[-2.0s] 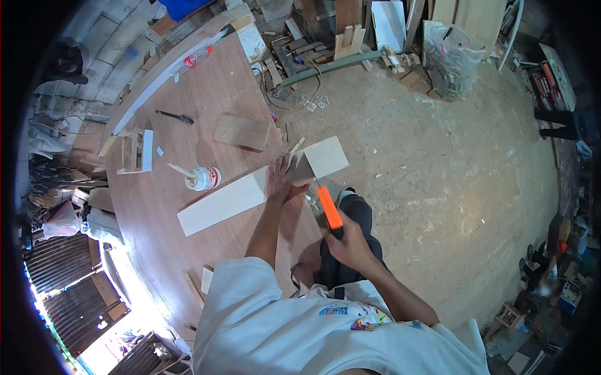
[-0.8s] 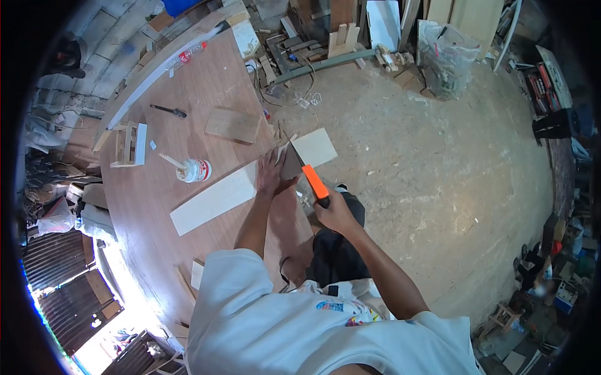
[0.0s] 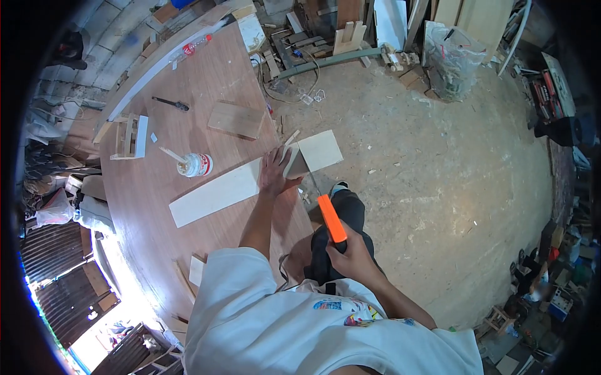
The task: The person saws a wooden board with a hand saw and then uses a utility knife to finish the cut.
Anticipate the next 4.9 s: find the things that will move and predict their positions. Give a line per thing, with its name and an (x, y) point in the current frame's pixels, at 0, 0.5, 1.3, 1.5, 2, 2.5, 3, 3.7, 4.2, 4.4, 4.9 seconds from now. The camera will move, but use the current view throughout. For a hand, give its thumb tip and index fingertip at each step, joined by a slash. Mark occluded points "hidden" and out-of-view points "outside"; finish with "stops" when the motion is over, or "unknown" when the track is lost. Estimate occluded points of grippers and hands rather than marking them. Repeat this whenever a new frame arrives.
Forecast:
hand saw with orange and black handle: (322, 198) (315, 176) (315, 181) (317, 178) (317, 169) (323, 197) (318, 193) (312, 176) (314, 184) (320, 193) (320, 186)
left hand: (298, 179)/(289, 148) (299, 174)/(289, 148) (275, 155)/(269, 154) (276, 154)/(270, 155) (282, 157)/(272, 155) stops
right hand: (327, 241)/(327, 231) (325, 215)/(325, 208) (322, 217)/(321, 206) (322, 210)/(321, 202) (315, 179)/(318, 175) (327, 242)/(326, 220) (319, 231)/(318, 216) (315, 210)/(316, 198) (315, 223)/(315, 209) (325, 232)/(324, 218) (327, 227)/(324, 206)

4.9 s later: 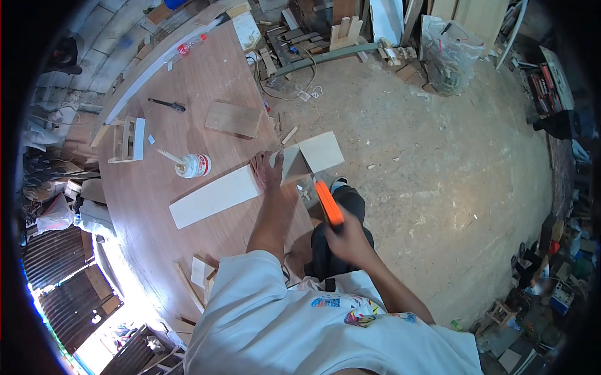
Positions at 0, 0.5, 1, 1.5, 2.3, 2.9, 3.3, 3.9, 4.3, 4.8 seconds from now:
hand saw with orange and black handle: (319, 185) (318, 183) (310, 171) (313, 175) (309, 162) (295, 151) (303, 146) (301, 146) (302, 147) (307, 129)
right hand: (327, 225)/(324, 204) (324, 221)/(323, 209) (316, 210)/(315, 197) (316, 208)/(316, 197) (307, 173)/(308, 169) (286, 146)/(289, 148) (294, 152)/(297, 149) (293, 150)/(294, 151) (295, 151)/(295, 150) (299, 129)/(301, 128)

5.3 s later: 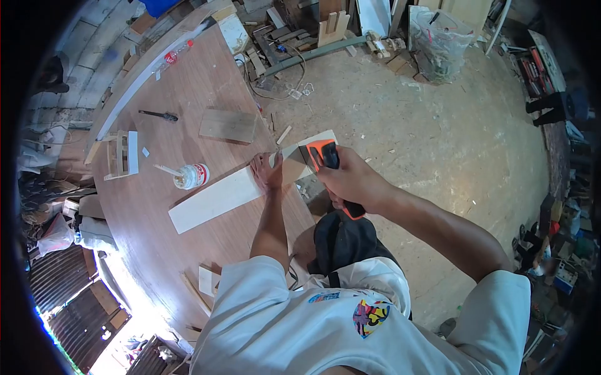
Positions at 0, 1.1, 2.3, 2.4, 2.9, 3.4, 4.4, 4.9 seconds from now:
hand saw with orange and black handle: (323, 161) (304, 154) (314, 161) (313, 158) (322, 167) (338, 176) (314, 166) (324, 172)
left hand: (279, 154)/(270, 154) (284, 155)/(272, 154) (292, 162)/(281, 162) (291, 162)/(281, 162) (290, 162)/(280, 161) stops
right hand: (322, 173)/(319, 172) (296, 156)/(299, 160) (304, 156)/(307, 156) (300, 151)/(303, 150) (316, 170)/(320, 168) (337, 183)/(341, 178) (307, 172)/(309, 169) (321, 176)/(324, 175)

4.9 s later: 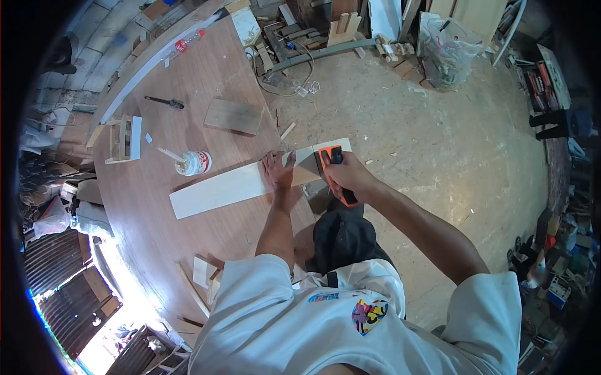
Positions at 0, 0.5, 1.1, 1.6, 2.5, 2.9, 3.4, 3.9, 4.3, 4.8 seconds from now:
hand saw with orange and black handle: (329, 167) (317, 156) (338, 172) (317, 151) (320, 156) (317, 157) (329, 169) (317, 152) (326, 149) (320, 150)
right hand: (326, 170)/(329, 169) (309, 158)/(311, 157) (338, 180)/(340, 177) (308, 154)/(310, 152) (311, 154)/(312, 153) (310, 161)/(312, 159) (326, 177)/(327, 176) (307, 151)/(309, 151) (318, 146)/(323, 144) (301, 140)/(305, 138)

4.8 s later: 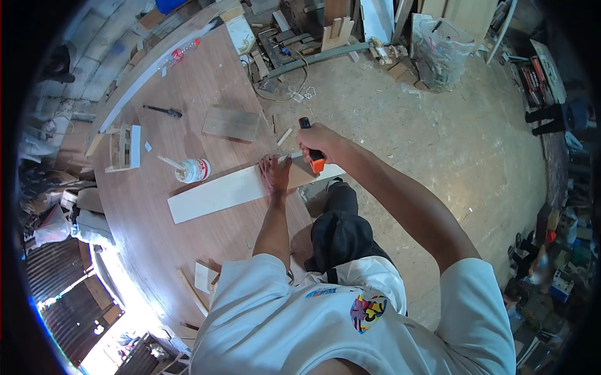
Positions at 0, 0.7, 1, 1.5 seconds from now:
right hand: (296, 145)/(300, 143) (307, 163)/(308, 161) (307, 159)/(308, 159) (314, 162)/(318, 159)

